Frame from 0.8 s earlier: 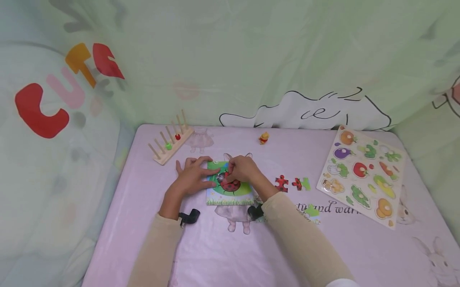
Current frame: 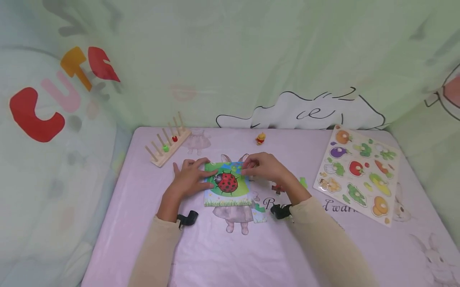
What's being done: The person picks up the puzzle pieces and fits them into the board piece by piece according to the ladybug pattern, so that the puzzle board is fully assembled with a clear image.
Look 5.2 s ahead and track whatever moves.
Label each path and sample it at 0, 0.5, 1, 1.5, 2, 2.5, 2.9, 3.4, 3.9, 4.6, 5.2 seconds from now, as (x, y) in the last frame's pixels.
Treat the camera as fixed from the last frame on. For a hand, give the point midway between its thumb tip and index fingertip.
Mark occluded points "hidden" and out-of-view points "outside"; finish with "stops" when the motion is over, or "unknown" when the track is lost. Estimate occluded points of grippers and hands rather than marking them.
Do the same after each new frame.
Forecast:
red spotted jigsaw piece: (277, 188) (277, 188) (279, 185) (278, 184) (279, 185) (278, 185) (272, 183) (250, 178) (230, 180) (226, 181) (225, 181)
right hand: (253, 171) (281, 174) (290, 179) (290, 180) (288, 180) (287, 180) (282, 175) (260, 170) (245, 173) (241, 176) (241, 177)

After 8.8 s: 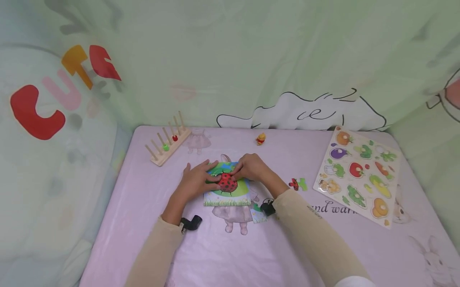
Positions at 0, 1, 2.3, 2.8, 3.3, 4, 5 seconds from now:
red and green jigsaw piece: (298, 184) (298, 184) (298, 184) (297, 185) (296, 185) (296, 183) (257, 181)
right hand: (242, 177) (242, 176) (295, 177) (302, 182) (303, 184) (304, 181) (270, 177)

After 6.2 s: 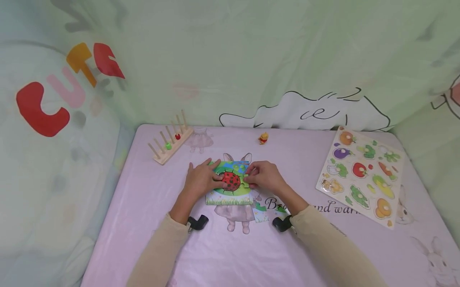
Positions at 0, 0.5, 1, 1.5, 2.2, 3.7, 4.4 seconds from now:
right hand: (256, 178) (256, 179) (259, 173) (259, 172) (255, 171) (255, 172) (268, 193)

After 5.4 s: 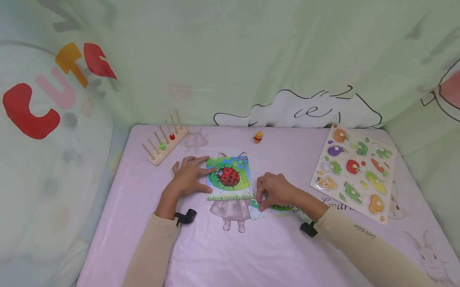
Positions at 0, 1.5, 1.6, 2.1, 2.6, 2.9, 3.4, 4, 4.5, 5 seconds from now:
green and pale blue corner jigsaw piece: (256, 210) (259, 197) (257, 196) (249, 189) (232, 185) (225, 185) (219, 185) (216, 187) stops
right hand: (270, 208) (272, 196) (272, 195) (261, 189) (246, 184) (239, 183) (233, 183) (230, 185) (232, 184) (234, 185)

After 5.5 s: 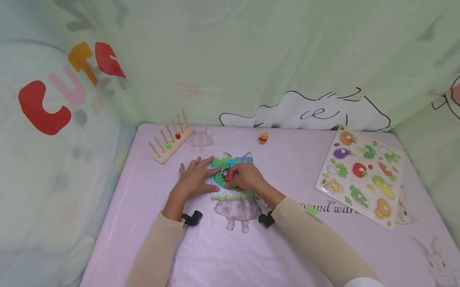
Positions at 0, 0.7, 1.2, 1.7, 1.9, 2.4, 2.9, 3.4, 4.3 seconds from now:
left hand: (231, 178) (231, 184) stops
right hand: (239, 184) (238, 181) (233, 178) (233, 179) (233, 179) (234, 179) (255, 182) (283, 201) (292, 210)

